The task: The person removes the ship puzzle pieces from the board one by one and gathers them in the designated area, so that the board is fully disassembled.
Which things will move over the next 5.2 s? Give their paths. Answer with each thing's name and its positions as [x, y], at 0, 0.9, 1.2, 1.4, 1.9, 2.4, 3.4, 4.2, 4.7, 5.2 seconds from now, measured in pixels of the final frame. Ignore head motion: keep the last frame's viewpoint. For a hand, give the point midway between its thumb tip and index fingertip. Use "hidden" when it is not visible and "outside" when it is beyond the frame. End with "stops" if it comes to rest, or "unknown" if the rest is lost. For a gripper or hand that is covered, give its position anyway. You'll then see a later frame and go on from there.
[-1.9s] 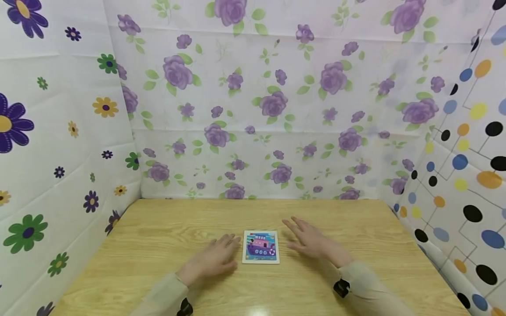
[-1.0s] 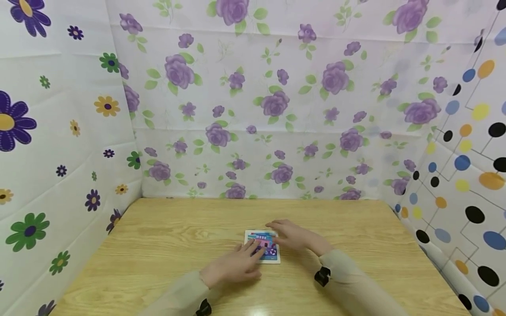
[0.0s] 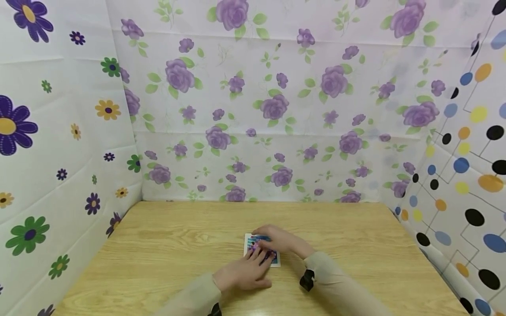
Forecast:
teal and white striped puzzle piece: [251, 241] [251, 241] [251, 241] [251, 241] [251, 241] [251, 240] [253, 237] [270, 234] [282, 235] [290, 235]
right hand: [252, 235] [249, 235] [249, 235] [250, 237] [251, 235] [250, 237] [251, 233] [268, 228] [280, 228] [287, 228]

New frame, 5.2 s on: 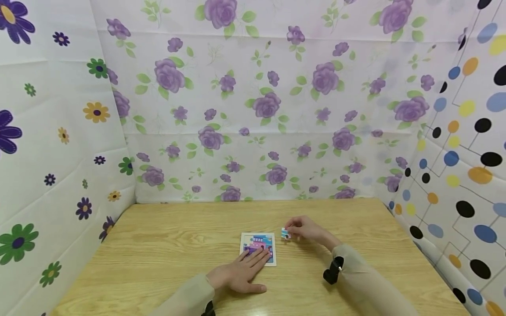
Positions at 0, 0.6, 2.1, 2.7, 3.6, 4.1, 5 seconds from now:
right hand: [283, 227] [287, 229] [289, 231] [286, 220] [267, 223] [259, 228] [251, 237]

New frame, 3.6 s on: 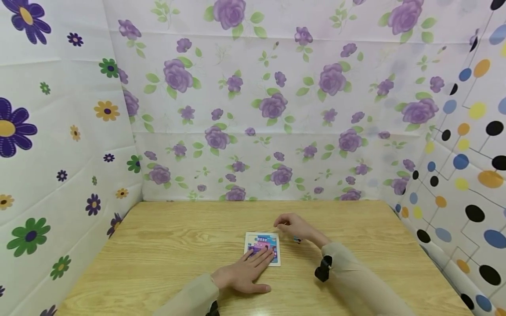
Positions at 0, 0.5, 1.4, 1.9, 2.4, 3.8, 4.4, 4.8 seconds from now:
right hand: [272, 223] [264, 228] [255, 236] [256, 237] [256, 237] [259, 235] [257, 234] [259, 239]

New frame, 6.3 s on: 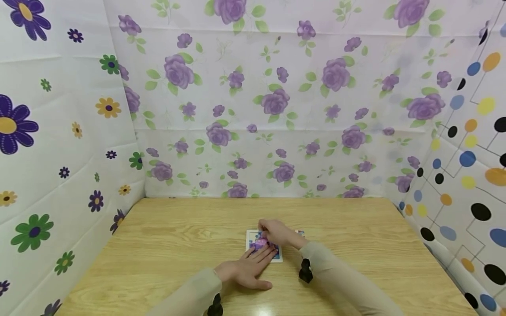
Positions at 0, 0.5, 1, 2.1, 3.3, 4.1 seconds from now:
blue puzzle piece with ship windows: [261, 234] [261, 234] [260, 235] [278, 229] [304, 226] [315, 232]
right hand: [259, 230] [259, 230] [260, 229] [278, 222] [302, 219] [311, 227]

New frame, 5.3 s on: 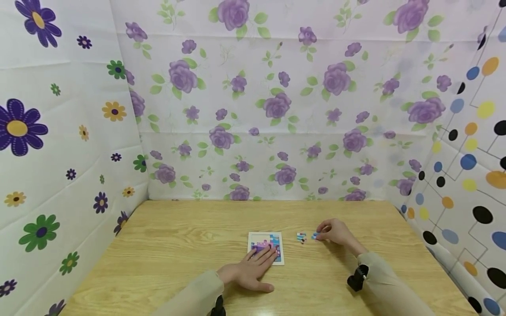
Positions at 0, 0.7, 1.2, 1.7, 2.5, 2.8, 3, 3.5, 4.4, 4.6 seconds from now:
right hand: [312, 233] [313, 232] [308, 218] [292, 221] [273, 228] [268, 232] [268, 234] [267, 235] [269, 241] [269, 240]

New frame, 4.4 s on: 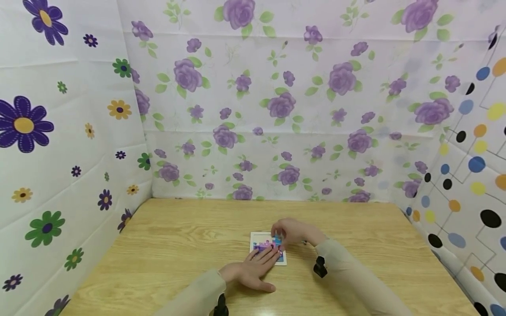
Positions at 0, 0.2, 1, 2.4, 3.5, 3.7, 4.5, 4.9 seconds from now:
light blue sky puzzle piece: [277, 241] [277, 241] [276, 240] [283, 233] [301, 233] [302, 233] [317, 232] [326, 232]
right hand: [272, 241] [271, 240] [272, 241] [278, 223] [295, 223] [297, 223] [310, 222] [319, 221]

